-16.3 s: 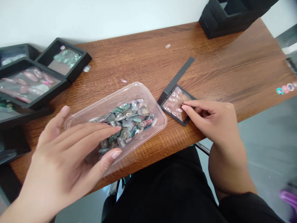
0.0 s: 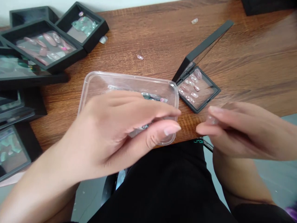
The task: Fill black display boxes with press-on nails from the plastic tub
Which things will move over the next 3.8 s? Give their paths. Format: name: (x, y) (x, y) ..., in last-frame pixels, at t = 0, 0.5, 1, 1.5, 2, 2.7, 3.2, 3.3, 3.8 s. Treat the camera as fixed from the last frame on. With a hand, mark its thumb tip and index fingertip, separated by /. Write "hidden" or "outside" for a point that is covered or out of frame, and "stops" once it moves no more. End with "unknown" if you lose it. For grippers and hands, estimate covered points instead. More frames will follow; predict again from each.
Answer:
pink glitter press-on nail: (211, 119) (211, 88) (217, 87) (223, 86) (230, 85) (204, 79) (201, 80) stops
left hand: (169, 130)/(173, 117) (157, 116)/(156, 96) (153, 114)/(151, 98) (155, 115)/(149, 100) (155, 117)/(147, 103) (153, 118)/(148, 105) (155, 115)/(149, 103) stops
right hand: (195, 120)/(204, 107) (215, 91)/(214, 92) (221, 91)/(222, 78) (223, 88)/(227, 83) (226, 80)/(231, 75) (209, 82)/(207, 77) (205, 83)/(202, 80) (205, 84)/(202, 81) (206, 83)/(206, 70)

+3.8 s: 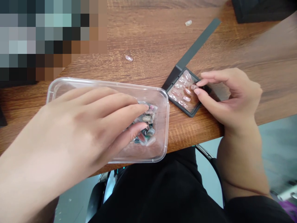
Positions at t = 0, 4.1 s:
left hand: (143, 130)/(138, 116) (110, 147)/(135, 124)
right hand: (199, 91)/(200, 78) (213, 89)/(214, 82)

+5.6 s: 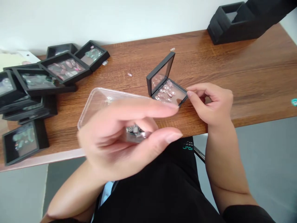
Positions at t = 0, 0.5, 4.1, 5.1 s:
pink glitter press-on nail: hidden hidden (197, 114) (172, 88)
left hand: (169, 136)/(180, 111) (197, 128)/(218, 112) (175, 139)/(197, 138) (173, 137)/(185, 122)
right hand: (190, 94)/(187, 93) (189, 96)/(185, 94) (194, 122)/(191, 114) (177, 89)/(173, 85)

